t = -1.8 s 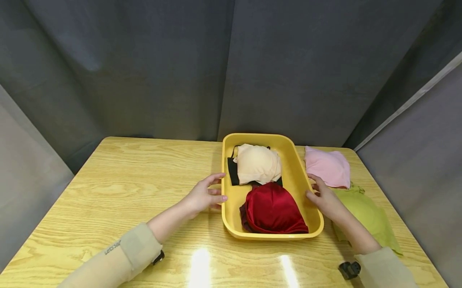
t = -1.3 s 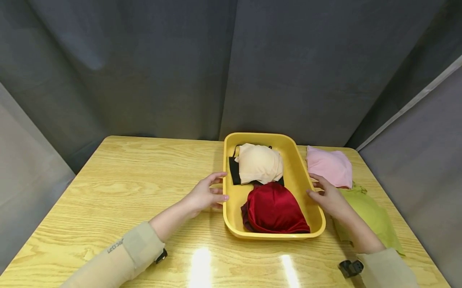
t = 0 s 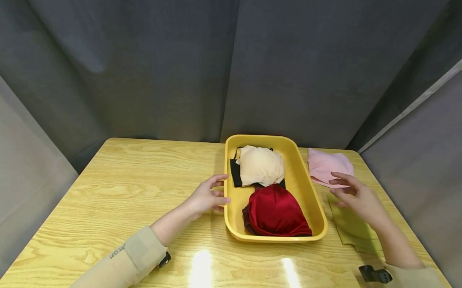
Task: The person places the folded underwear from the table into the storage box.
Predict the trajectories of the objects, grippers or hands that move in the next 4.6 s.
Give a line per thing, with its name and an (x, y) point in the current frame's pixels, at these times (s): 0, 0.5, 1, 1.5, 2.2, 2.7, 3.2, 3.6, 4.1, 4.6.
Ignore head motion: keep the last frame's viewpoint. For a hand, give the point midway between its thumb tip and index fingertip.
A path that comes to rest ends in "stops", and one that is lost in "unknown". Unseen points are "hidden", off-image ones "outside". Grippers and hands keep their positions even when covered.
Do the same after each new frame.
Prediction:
right hand: (334, 181) (349, 181) (363, 185) (366, 190) (370, 200) (370, 200) (364, 203) (363, 205) (361, 201) (366, 195)

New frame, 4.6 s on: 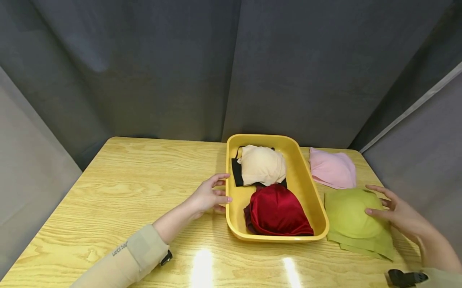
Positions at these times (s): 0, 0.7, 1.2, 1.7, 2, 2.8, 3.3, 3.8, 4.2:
folded lime-green bra: (357, 219) (356, 213) (358, 207) (364, 199) (365, 194) (349, 179) (333, 175) (311, 181) (296, 188)
right hand: (368, 194) (364, 191) (367, 187) (376, 177) (378, 172) (367, 160) (352, 158) (329, 162) (313, 169)

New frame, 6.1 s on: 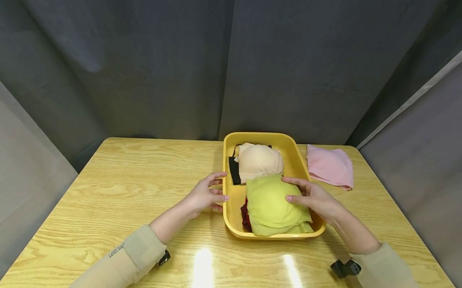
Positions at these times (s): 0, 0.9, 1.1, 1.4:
right hand: (289, 187) (295, 184) (298, 182) (302, 178)

